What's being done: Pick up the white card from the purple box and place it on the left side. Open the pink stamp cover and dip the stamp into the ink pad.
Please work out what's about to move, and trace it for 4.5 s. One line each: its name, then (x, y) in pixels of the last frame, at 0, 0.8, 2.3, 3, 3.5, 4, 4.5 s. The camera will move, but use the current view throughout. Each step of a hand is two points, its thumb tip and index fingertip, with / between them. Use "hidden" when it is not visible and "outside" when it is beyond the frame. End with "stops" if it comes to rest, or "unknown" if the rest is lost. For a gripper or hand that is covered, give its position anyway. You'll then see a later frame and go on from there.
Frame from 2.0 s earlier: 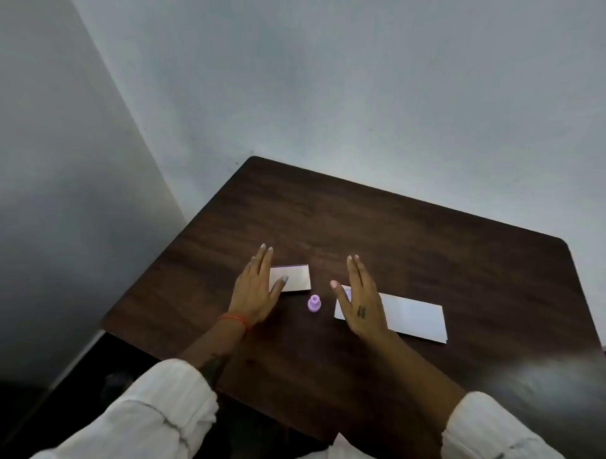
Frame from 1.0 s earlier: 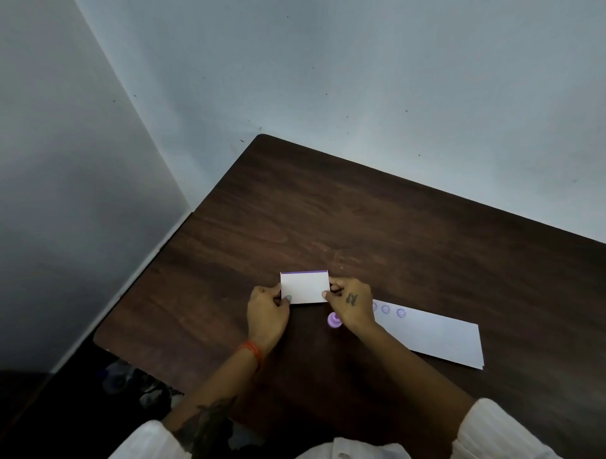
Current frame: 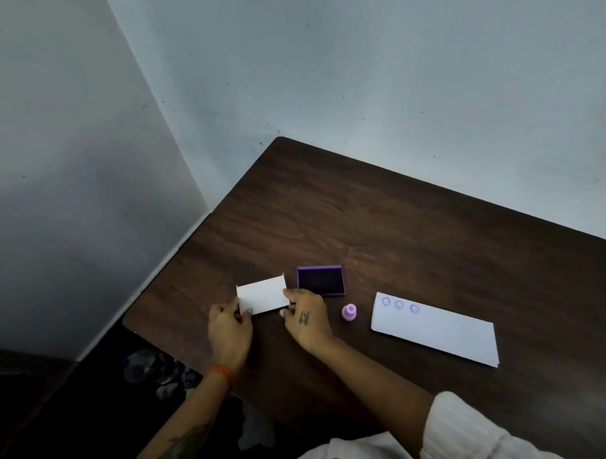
pink stamp: (349, 310) (349, 310) (362, 305) (374, 297) (386, 299) (379, 293) (374, 289)
left hand: (247, 310)/(238, 298) (332, 313)/(319, 272) (356, 317)/(357, 301) (352, 318)/(355, 300) (350, 333)/(354, 315) (326, 302)/(320, 279) (319, 295)/(308, 257)
right hand: (282, 311)/(285, 286) (344, 284)/(354, 262) (359, 304)/(361, 294) (377, 300)/(372, 293) (391, 308)/(386, 294) (384, 303)/(381, 287) (378, 296)/(375, 281)

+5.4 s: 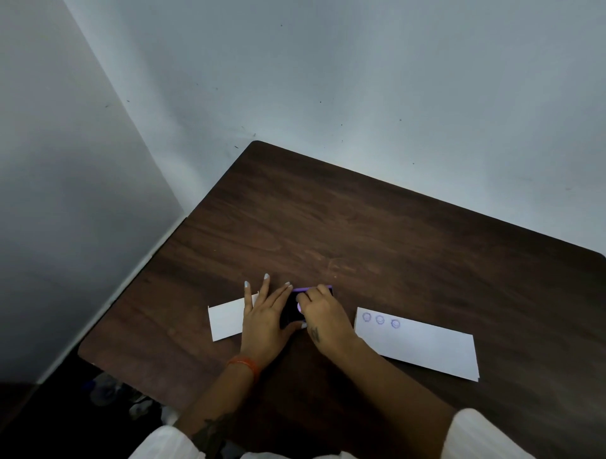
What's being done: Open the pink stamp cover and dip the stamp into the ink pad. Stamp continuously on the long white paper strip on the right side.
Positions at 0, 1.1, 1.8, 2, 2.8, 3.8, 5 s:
pink stamp: (301, 307) (306, 302) (303, 302) (301, 302) hidden (429, 332) (414, 324)
left hand: (305, 315)/(291, 280) (306, 317)/(293, 282) (307, 319)/(293, 284) (307, 317)/(292, 281) (303, 316)/(291, 280) (365, 332)/(356, 287) (385, 341)/(382, 303)
right hand: (303, 314)/(297, 290) (307, 301)/(301, 293) (304, 308)/(300, 293) (302, 310)/(300, 288) (304, 313)/(298, 290) (431, 340)/(420, 330) (414, 327)/(413, 316)

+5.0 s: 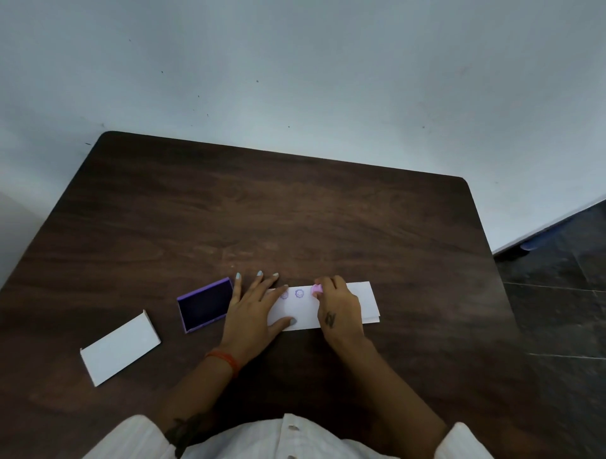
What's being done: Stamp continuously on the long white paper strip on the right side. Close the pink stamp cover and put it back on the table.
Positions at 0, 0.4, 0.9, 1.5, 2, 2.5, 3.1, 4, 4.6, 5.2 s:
pink stamp: (317, 290) (312, 292) (310, 293) (313, 292) (354, 300) (317, 334) (254, 327) (245, 338) (249, 339) (250, 339)
left hand: (293, 315)/(284, 279) (292, 315)/(284, 280) (292, 315)/(285, 280) (293, 314)/(285, 280) (292, 309)/(278, 271) (247, 357)/(233, 324) (243, 346)/(238, 332) (237, 351)/(235, 335) (241, 354)/(239, 336) (248, 355)/(243, 336)
right hand: (317, 293)/(315, 283) (310, 301)/(311, 284) (308, 301)/(309, 279) (312, 293)/(310, 282) (357, 302)/(350, 300) (319, 335)/(311, 335) (250, 326)/(247, 318) (236, 340)/(230, 333) (242, 334)/(239, 332) (244, 337)/(244, 330)

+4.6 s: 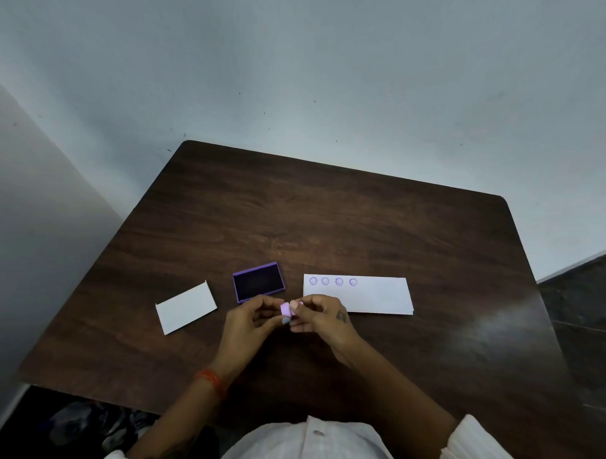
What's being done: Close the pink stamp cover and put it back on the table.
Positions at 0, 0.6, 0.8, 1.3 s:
pink stamp: (294, 308) (295, 308) (288, 303) (281, 308)
left hand: (286, 320)/(286, 304) (292, 322)/(289, 304) (294, 305)/(294, 299) (286, 325)/(285, 292)
right hand: (289, 303)/(285, 302) (290, 305)/(290, 301) (299, 300)/(302, 292) (313, 299)/(315, 290)

